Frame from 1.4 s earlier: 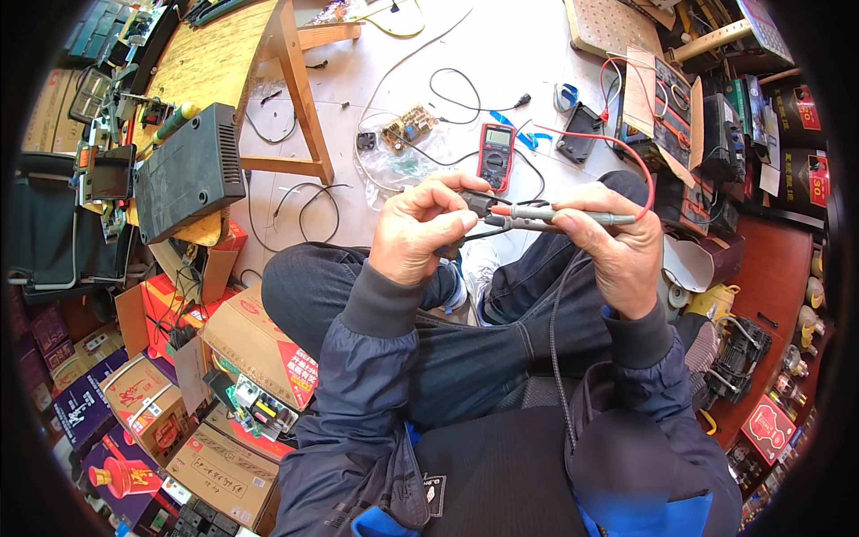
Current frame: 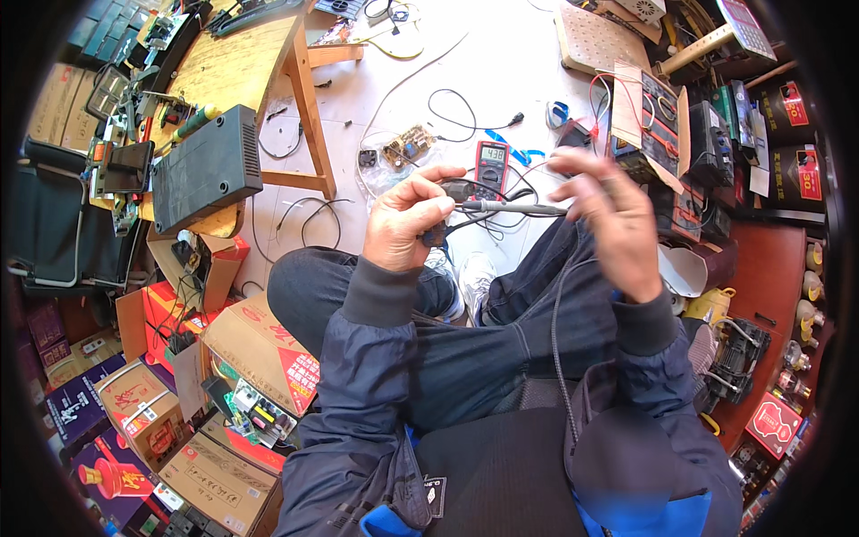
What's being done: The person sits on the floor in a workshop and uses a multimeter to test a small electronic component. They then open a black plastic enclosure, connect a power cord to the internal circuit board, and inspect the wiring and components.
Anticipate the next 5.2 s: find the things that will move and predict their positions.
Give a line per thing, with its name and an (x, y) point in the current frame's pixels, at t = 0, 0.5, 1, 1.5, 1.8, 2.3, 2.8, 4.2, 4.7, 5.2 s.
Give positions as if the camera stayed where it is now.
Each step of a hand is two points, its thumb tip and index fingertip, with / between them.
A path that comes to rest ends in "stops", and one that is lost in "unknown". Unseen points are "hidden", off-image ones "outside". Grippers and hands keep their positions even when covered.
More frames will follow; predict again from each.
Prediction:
red digital multimeter: (490, 170) (490, 170) (490, 170) (490, 170) (490, 170) (490, 170) (490, 170) (486, 156) (504, 185) (562, 95)
pair of red and black test probes: (517, 208) (571, 192) (744, 148) (690, 144) (650, 147) (593, 129) (601, 203) hidden hidden hidden
short black adapter cable with blue connector: (450, 212) (444, 203) (369, 185) (342, 195) (337, 198) (371, 246) (498, 45) (517, 25) stops
left hand: (442, 205)/(441, 202) (433, 200)/(437, 200) (341, 166)/(353, 157) (348, 160)/(348, 165) (323, 164)/(330, 169) (325, 238)/(338, 234) (420, 39)/(431, 47) (457, 160)/(465, 159) (470, 154)/(502, 176) (550, 110)/(579, 93)
right hand: (581, 184)/(562, 166) (577, 185)/(566, 166) (765, 111)/(756, 103) (702, 105)/(693, 97) (654, 102)/(646, 94) (585, 112)/(581, 104) (598, 173)/(592, 165) unknown

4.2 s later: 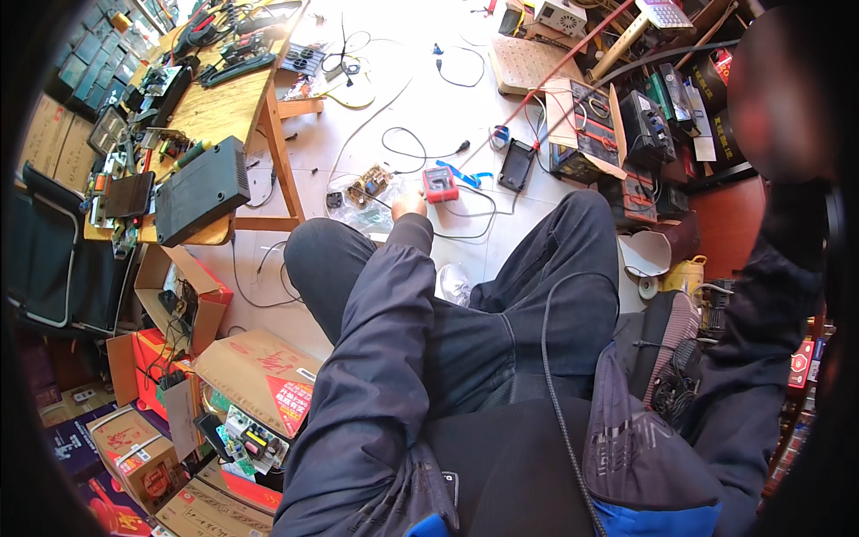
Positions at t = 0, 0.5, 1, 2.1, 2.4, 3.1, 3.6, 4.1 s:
red digital multimeter: (439, 184) (458, 208) (486, 113) (395, 145) (387, 147) (432, 118) (295, 182) (229, 308)
pair of red and black test probes: hidden hidden (773, 114) (447, 137) (437, 131) (444, 95) (388, 133) (290, 374)
left hand: (413, 190)/(420, 189) (423, 182)/(455, 199) (473, 120)/(500, 104) (382, 163)/(401, 137) (362, 165)/(393, 138) (424, 197)/(379, 157) (326, 302)/(270, 238) (254, 384)/(206, 338)

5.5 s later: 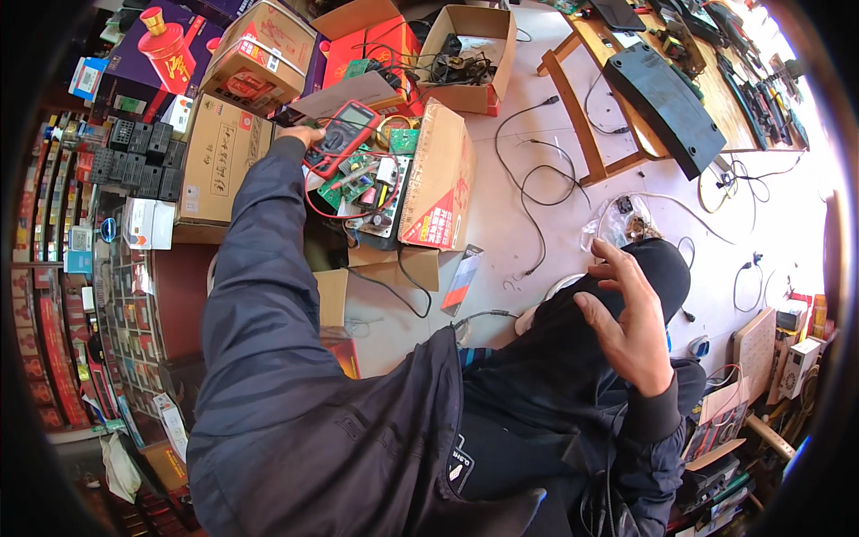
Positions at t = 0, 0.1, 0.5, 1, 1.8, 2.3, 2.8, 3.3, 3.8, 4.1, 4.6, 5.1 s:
black plastic enclosure shell: (667, 107) (667, 107) (667, 107) (667, 107) (667, 107) (667, 107) (667, 107) (667, 107) (661, 106) (769, 196) (719, 288) (687, 253)
left hand: (321, 133)/(313, 139) (324, 137)/(316, 137) (288, 112)/(276, 103) (630, 106)/(637, 95) (675, 283)/(657, 277) (673, 300)/(661, 280) (683, 308)/(676, 287) (694, 321)/(683, 305) (691, 282)/(698, 272) (682, 259)/(670, 262) (712, 262)/(714, 267) (693, 227)/(694, 236)
right hand: (583, 301)/(597, 244) (588, 300)/(604, 245) (625, 299)/(644, 247) (699, 211)/(756, 167) (680, 291)/(682, 293) (635, 284)/(636, 286) (661, 351)/(672, 357) (660, 318)/(658, 321) (678, 182)/(715, 117) (775, 289)/(762, 231) (726, 338)/(701, 298) (694, 300)/(676, 289)

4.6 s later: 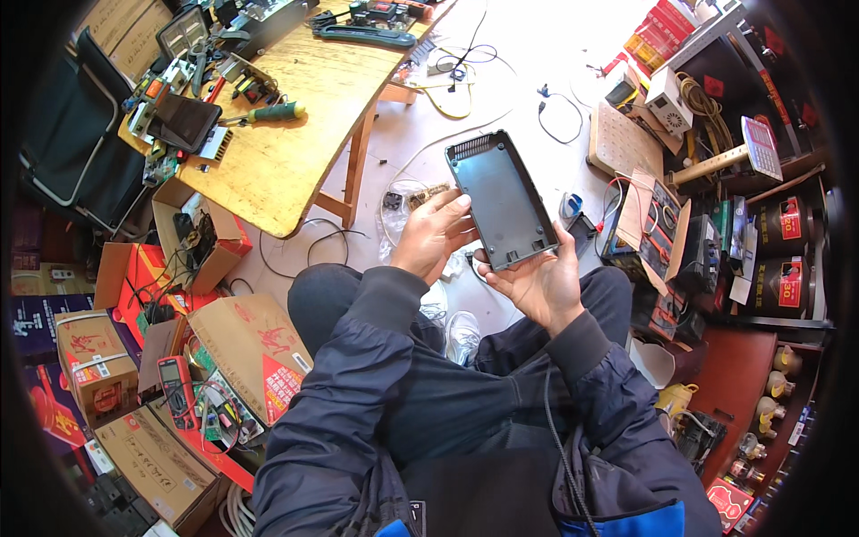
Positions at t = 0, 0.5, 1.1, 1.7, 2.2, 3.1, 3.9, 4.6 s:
black plastic enclosure shell: (501, 199) (441, 212) (392, 241) (395, 227) (399, 219) (463, 260) (437, 210) (414, 179)
circuit board with black power cords: (427, 199) (427, 199) (427, 199) (433, 196) (478, 172) (568, 156) (626, 184) (598, 372)
left hand: (464, 196)/(478, 188) (411, 201)/(431, 193) (377, 221)/(394, 215) (381, 213)/(395, 207) (390, 199)/(402, 193) (434, 220)/(462, 225) (399, 194)/(421, 180) (377, 182)/(388, 157)
right hand: (556, 220)/(494, 226) (486, 240)/(465, 246) (466, 209)/(473, 200) (470, 198)/(476, 199) (507, 164)/(511, 164) (643, 105)/(639, 102) (738, 145)/(740, 134) (750, 324)/(757, 313)

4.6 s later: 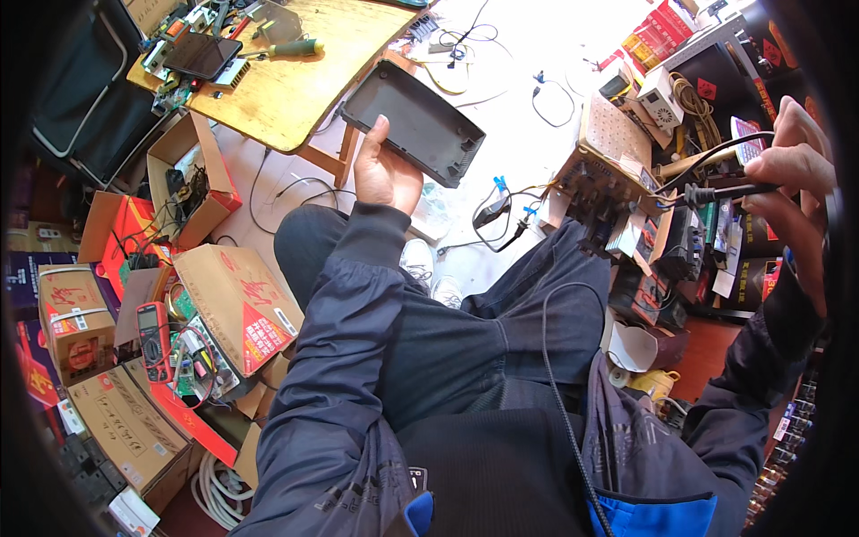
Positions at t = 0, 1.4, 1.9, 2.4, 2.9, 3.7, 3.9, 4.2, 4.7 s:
black plastic enclosure shell: (413, 124) (486, 126) (485, 125) (518, 147) (512, 173) (497, 165) stops
circuit board with black power cords: (604, 185) (553, 166) (555, 163) (525, 165) (517, 167) (499, 160) stops
left hand: (380, 117)/(392, 101) (455, 100)/(480, 102) (456, 100)/(478, 103) (474, 116)/(507, 122) (481, 126)/(512, 135) (464, 125)/(494, 132) (464, 124)/(496, 132) (466, 124)/(497, 132) (473, 127)/(499, 140)
right hand: (736, 205)/(737, 179) (724, 149)/(717, 117) (722, 153)/(714, 120) (646, 111)/(644, 87) (584, 75)/(581, 69) (519, 173)/(512, 140) (520, 170)/(514, 141) (520, 172)/(514, 143) (524, 179)/(522, 149)

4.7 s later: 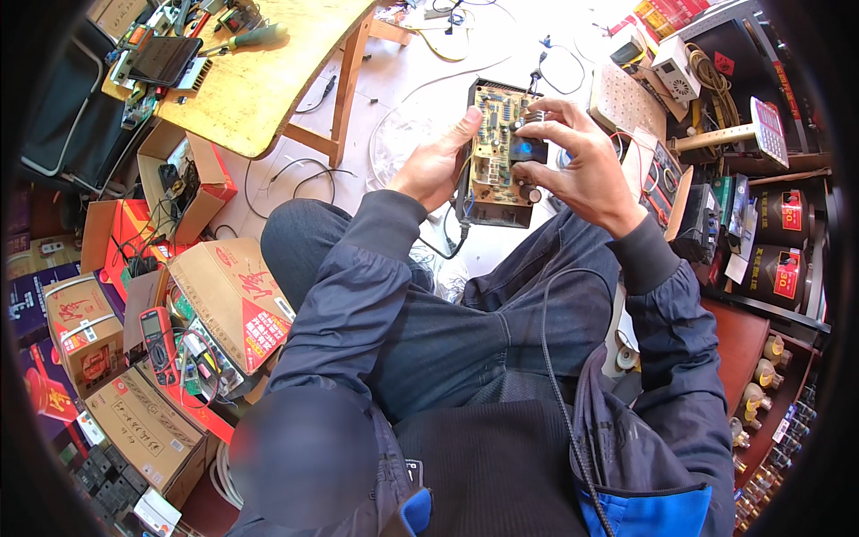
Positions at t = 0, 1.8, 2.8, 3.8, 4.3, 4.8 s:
black plastic enclosure shell: (502, 153) (498, 156) (464, 115) (434, 105) stops
circuit board with black power cords: (505, 146) (496, 154) (462, 111) (432, 103) stops
left hand: (470, 106)/(501, 118) (504, 149)/(499, 129) (459, 118)/(460, 99) (437, 107)/(432, 88) (440, 110)/(425, 87) (438, 113)/(423, 90)
right hand: (529, 167)/(526, 132) (526, 168)/(519, 139) (523, 195)/(536, 154) (494, 167)/(483, 173) stops

